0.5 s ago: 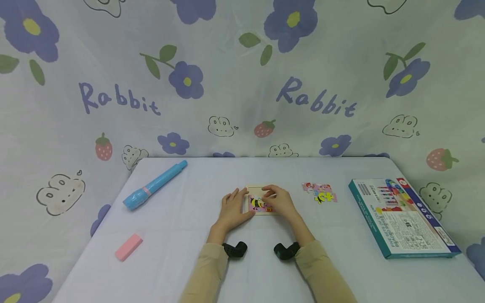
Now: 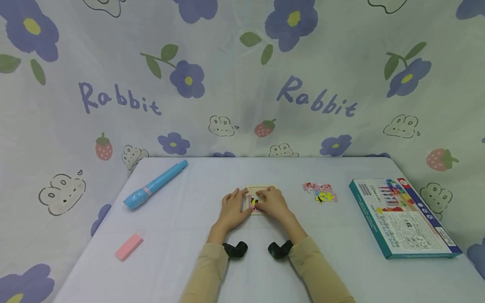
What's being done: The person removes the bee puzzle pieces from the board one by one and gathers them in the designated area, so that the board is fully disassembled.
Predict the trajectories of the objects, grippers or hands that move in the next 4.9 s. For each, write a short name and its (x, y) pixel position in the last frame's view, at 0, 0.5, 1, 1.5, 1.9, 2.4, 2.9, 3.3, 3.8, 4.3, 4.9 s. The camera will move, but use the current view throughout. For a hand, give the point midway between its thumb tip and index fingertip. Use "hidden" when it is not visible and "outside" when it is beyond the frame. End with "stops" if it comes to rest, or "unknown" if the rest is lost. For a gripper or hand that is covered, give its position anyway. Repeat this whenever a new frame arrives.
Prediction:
white bee-wing puzzle piece: (254, 200) (253, 200) (272, 192) (293, 193) (304, 195) (310, 197) stops
right hand: (251, 201) (252, 199) (272, 190) (293, 191) (304, 193) (312, 196) (314, 195) (307, 194) (288, 195) (271, 202) (267, 209)

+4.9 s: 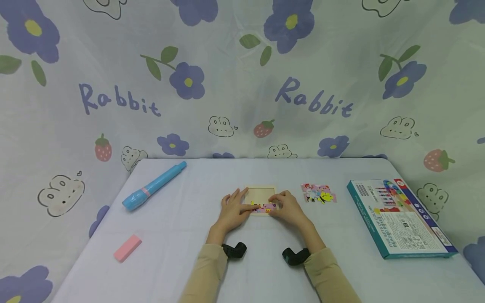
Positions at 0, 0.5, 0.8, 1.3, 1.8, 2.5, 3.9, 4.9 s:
pink corner puzzle piece with orange patch: (271, 208) (273, 205) (283, 202) (310, 201) (327, 204) (332, 206) hidden (332, 207)
right hand: (265, 209) (269, 203) (280, 199) (306, 197) (325, 200) (332, 205) (303, 195) (265, 205)

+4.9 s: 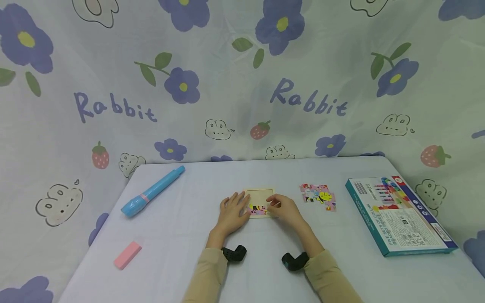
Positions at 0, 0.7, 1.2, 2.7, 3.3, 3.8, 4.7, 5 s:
pink striped edge puzzle piece: (261, 212) (262, 211) (263, 209) (306, 199) (318, 204) (320, 205) hidden hidden
right hand: (264, 207) (257, 213) (258, 211) (306, 200) (317, 204) (321, 204) (301, 196) (286, 197)

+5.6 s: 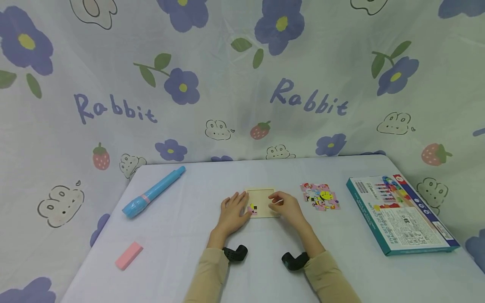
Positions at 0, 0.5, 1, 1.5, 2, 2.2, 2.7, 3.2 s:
pink bee-tail corner puzzle piece: (252, 210) (252, 210) (254, 209) (254, 209) (253, 207) (261, 205) (296, 202) (310, 205)
right hand: (266, 204) (257, 208) (248, 211) (247, 211) (247, 208) (255, 203) (290, 198) (305, 203)

